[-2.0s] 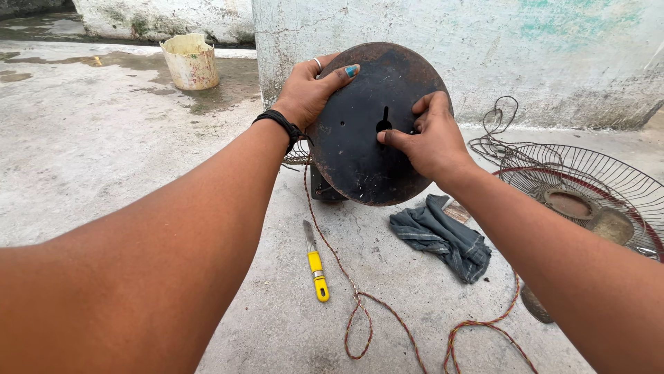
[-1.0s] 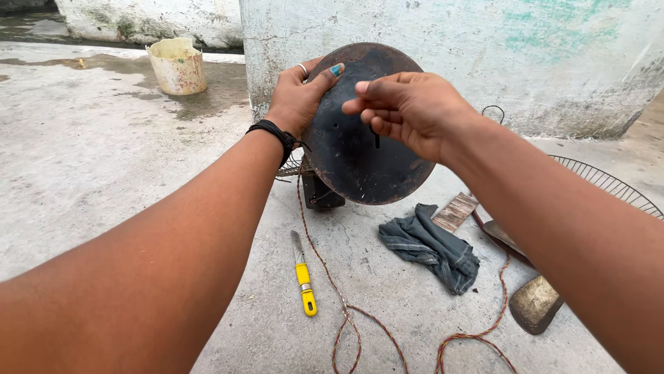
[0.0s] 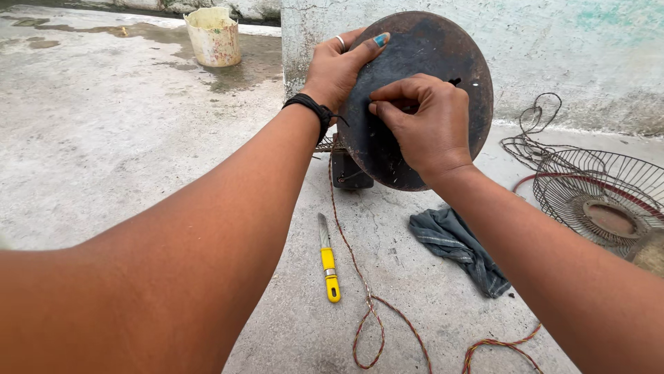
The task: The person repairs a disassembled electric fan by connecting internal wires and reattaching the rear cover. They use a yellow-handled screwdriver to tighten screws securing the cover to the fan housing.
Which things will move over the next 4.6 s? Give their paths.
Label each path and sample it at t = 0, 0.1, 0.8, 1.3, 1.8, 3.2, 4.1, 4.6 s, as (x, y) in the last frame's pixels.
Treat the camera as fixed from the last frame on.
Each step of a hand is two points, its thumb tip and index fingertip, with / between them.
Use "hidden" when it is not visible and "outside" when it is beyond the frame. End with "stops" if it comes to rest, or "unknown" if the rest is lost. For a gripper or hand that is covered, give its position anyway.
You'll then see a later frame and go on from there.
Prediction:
right hand: (375, 104)/(372, 94) (379, 104)/(376, 95) (372, 105)/(381, 104) (376, 106)/(378, 101) (377, 103)/(391, 101) (375, 97)/(385, 98) (376, 105)/(392, 105) (377, 110)/(379, 104)

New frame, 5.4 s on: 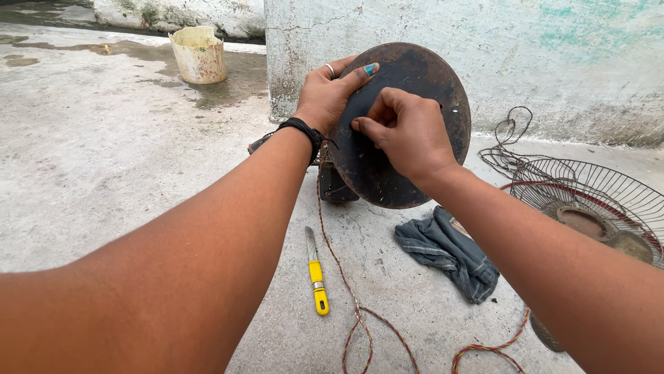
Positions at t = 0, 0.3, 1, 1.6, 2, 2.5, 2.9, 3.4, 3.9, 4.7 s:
right hand: (355, 125)/(373, 128) (356, 131)/(368, 127) (365, 125)/(364, 123) (364, 125)/(374, 130) (356, 126)/(372, 132) (356, 116)/(375, 129) (356, 116)/(377, 121) (361, 126)/(369, 126) (364, 120)/(375, 126) (369, 126)/(367, 122)

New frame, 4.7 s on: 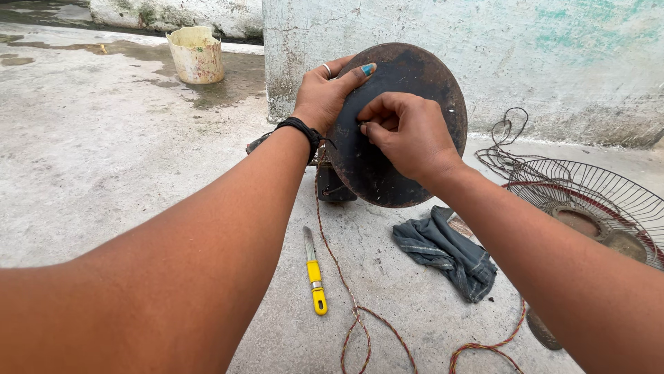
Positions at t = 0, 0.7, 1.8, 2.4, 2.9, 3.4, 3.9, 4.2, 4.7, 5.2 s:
right hand: (366, 125)/(365, 122) (360, 125)/(365, 126) (356, 125)/(360, 125) (365, 126)/(358, 120) (361, 128)/(362, 126) (362, 128)/(370, 129) (361, 123)/(373, 131) (356, 119)/(371, 126) (357, 114)/(374, 128) (354, 129)/(367, 128)

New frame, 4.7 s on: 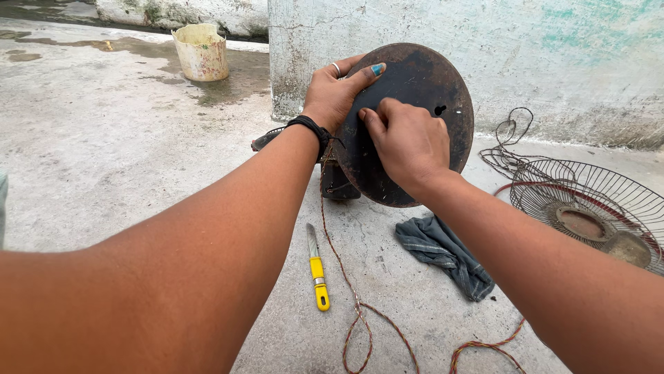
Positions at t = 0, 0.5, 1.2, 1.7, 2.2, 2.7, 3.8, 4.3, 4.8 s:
right hand: (364, 112)/(382, 127) (361, 127)/(375, 126) (368, 127)/(382, 133) (362, 122)/(377, 122) (368, 128)/(370, 122) (363, 124)/(377, 127) (358, 121)/(376, 129) (354, 119)/(374, 131) (375, 138)/(386, 124)

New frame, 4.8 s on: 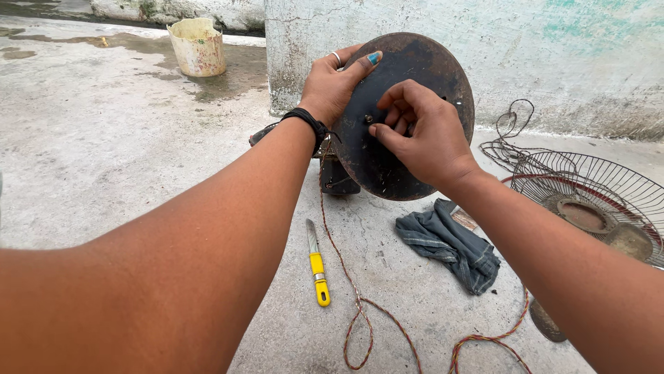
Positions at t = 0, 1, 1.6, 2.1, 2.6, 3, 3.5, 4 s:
small metal screw: (367, 118) hidden hidden hidden (363, 118) (363, 118) (364, 117) (420, 89)
right hand: (374, 129)/(386, 115) (366, 115)/(378, 116) (363, 116)/(375, 120) (364, 118)/(373, 117) (365, 121)/(372, 120) (362, 112)/(380, 119) (361, 123)/(382, 119) (428, 93)/(432, 86)

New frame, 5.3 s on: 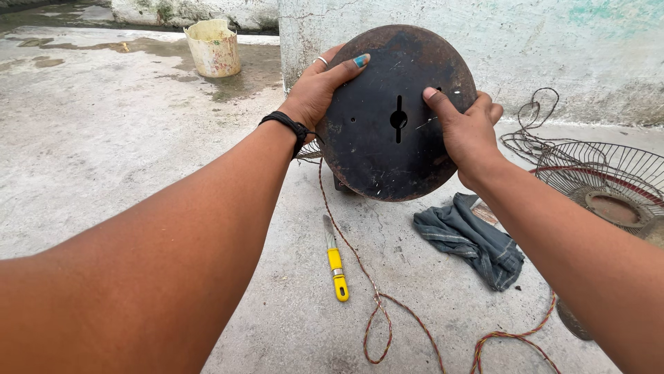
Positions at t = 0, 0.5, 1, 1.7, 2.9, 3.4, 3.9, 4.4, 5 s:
round rusty black metal plate: (398, 114) (402, 116) (409, 115) (408, 112) (413, 111) stops
small metal screw: hidden (523, 68) hidden hidden (374, 115) (375, 114) hidden hidden hidden
left hand: (362, 62)/(355, 47) (365, 61)/(362, 48) (380, 69)/(368, 45) (378, 68)/(367, 45) (378, 56)/(383, 46) (381, 57)/(385, 46) (382, 58)/(387, 48) (379, 53)/(372, 76) (380, 54)/(377, 74)
right hand: (428, 91)/(467, 100) (538, 33)/(519, 56) (493, 55)/(477, 72) (434, 79)/(435, 71) (381, 115)/(376, 110) (380, 116)/(376, 114) (380, 120)/(380, 121) (379, 111)/(383, 107) (381, 108)/(383, 112)

